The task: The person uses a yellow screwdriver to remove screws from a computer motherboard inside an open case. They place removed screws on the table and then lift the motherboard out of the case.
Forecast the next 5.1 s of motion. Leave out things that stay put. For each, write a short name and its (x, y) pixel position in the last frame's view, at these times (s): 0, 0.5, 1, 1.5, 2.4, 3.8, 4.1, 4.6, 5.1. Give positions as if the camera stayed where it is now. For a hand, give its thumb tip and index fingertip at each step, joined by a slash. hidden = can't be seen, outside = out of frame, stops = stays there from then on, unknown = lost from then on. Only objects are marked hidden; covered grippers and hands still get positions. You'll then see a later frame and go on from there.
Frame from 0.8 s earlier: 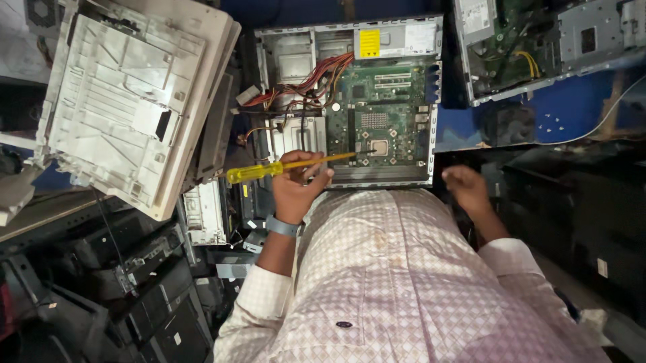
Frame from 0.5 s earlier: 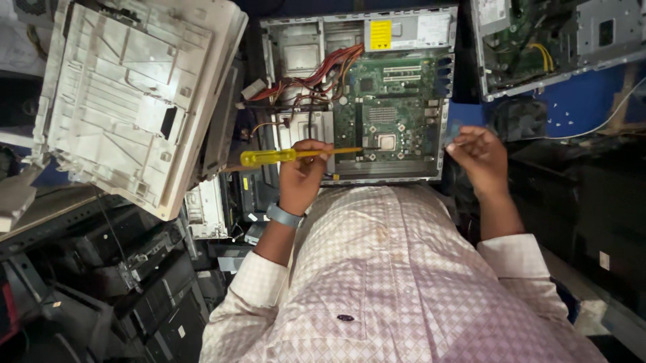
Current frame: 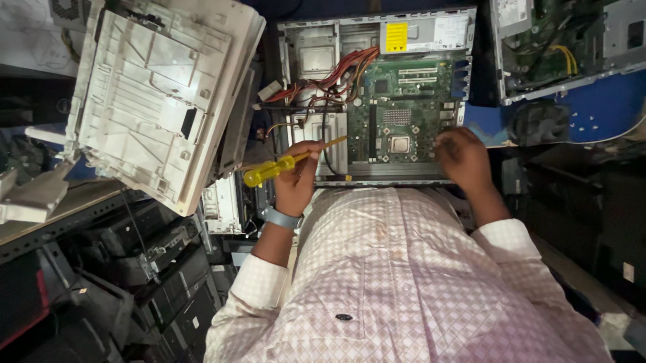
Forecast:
yellow screwdriver: (293, 161) (277, 172) (276, 173) (278, 174) (283, 174) (275, 167) (277, 123) (329, 114) (352, 123)
green computer motherboard: (404, 111) (399, 106) (394, 106) (395, 106) (401, 106) (428, 102) (425, 122) (434, 140) (420, 132)
left hand: (315, 156)/(316, 147) (294, 164)/(293, 160) (291, 166)/(289, 163) (292, 168)/(291, 164) (296, 170)/(295, 166) (290, 161)/(291, 153) (294, 134)/(304, 129) (329, 144)/(330, 139) (371, 147)/(359, 147)
right hand: (440, 148)/(440, 140) (388, 130)/(391, 105) (391, 125)/(386, 106) (391, 123)/(388, 103) (396, 121)/(385, 106) (412, 117)/(413, 105) (432, 117)/(414, 99) (427, 136)/(416, 119) (416, 138)/(406, 117)

